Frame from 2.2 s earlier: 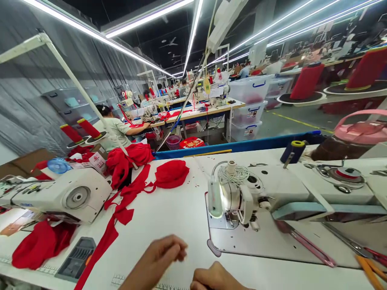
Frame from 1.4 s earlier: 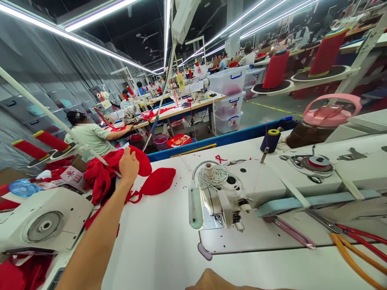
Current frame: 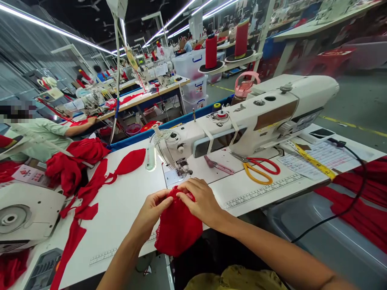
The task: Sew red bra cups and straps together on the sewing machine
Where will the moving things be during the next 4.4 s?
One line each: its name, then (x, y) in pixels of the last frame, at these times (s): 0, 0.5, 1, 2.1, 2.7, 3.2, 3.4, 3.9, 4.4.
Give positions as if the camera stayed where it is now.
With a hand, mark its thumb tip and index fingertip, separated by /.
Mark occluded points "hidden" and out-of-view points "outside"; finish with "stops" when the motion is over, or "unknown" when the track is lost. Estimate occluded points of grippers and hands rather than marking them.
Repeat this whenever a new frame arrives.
red fabric bra cup: (178, 224) (172, 224) (180, 226) (171, 220) (167, 230) (171, 230) (168, 232) (173, 228) (170, 227)
left hand: (177, 196)/(181, 194) (173, 195)/(174, 197) (174, 191)/(174, 199) (164, 191)/(164, 197) (170, 198)/(172, 207) (173, 209)/(173, 211) (171, 210)/(173, 214) (174, 213)/(176, 214) (169, 214)/(171, 215)
right hand: (178, 192)/(179, 193) (175, 193)/(177, 195) (176, 195)/(175, 200) (173, 204)/(172, 210) (175, 204)/(174, 207) (175, 206)/(174, 209) (176, 210)/(172, 214) (180, 212)/(175, 215) (175, 218)/(171, 220)

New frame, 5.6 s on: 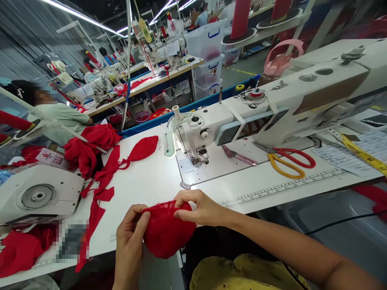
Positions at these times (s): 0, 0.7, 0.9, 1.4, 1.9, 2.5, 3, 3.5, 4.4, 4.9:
red fabric bra cup: (169, 229) (173, 224) (176, 222) (178, 222) (201, 219) (222, 229) (237, 248) (230, 250) (216, 229) (212, 231)
left hand: (151, 208)/(149, 213) (153, 205)/(152, 208) (159, 203)/(159, 207) (157, 203)/(156, 205) (180, 201)/(178, 200) (195, 209)/(192, 207) (213, 229)/(206, 223) (212, 234)/(209, 229) (207, 213)/(210, 214) (203, 215)/(208, 216)
right hand: (175, 214)/(177, 213) (183, 201)/(181, 200) (181, 205)/(175, 191) (181, 201)/(181, 202) (203, 201)/(205, 201) (233, 210)/(232, 212) (256, 234)/(259, 231) (243, 231)/(247, 223) (211, 211)/(211, 213) (217, 218)/(207, 222)

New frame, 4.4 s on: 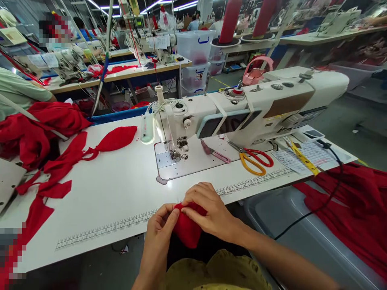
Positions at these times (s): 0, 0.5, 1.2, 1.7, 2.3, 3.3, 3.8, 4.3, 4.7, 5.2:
red fabric bra cup: (189, 224) (185, 226) (185, 223) (186, 224) (180, 227) (159, 233) (163, 231) (163, 235) (167, 229) (165, 229)
left hand: (181, 207)/(184, 208) (177, 210)/(182, 210) (178, 213)/(181, 210) (180, 217)/(181, 216) (169, 218)/(170, 224) (136, 223)/(135, 224) (143, 220)/(142, 221) (143, 218)/(141, 223) (146, 214)/(146, 219) (143, 217)/(143, 219)
right hand: (185, 205)/(185, 207) (191, 212)/(180, 217) (192, 218)/(183, 223) (190, 209)/(183, 215) (181, 222)/(183, 217) (169, 216)/(170, 218) (175, 211)/(176, 213) (178, 214)/(178, 217) (181, 213)/(174, 217) (177, 212)/(178, 215)

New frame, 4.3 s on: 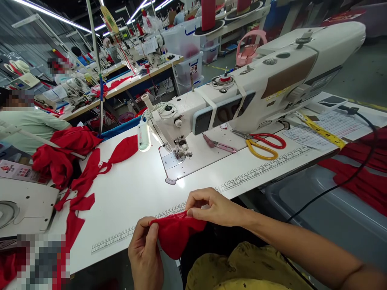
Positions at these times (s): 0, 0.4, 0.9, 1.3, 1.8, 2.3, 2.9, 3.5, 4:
red fabric bra cup: (176, 233) (178, 227) (176, 227) (179, 225) (189, 221) (192, 221) (203, 217) (208, 220) (205, 221)
scissors with red and yellow handles: (257, 141) (257, 141) (257, 141) (257, 141) (257, 141) (257, 141) (262, 142) (245, 202) (235, 203)
left hand: (155, 219)/(155, 224) (157, 215)/(159, 220) (155, 218)/(157, 220) (159, 221)/(161, 222) (174, 212)/(177, 217) (176, 203)/(177, 213) (194, 195)/(194, 203) (201, 200)/(200, 208) (197, 201)/(198, 207)
right hand: (187, 212)/(188, 215) (190, 211)/(182, 215) (185, 210)/(186, 212) (188, 204)/(179, 200) (198, 200)/(194, 205) (221, 172)/(215, 175) (270, 144)/(266, 141) (236, 220)/(236, 194) (225, 220)/(238, 201)

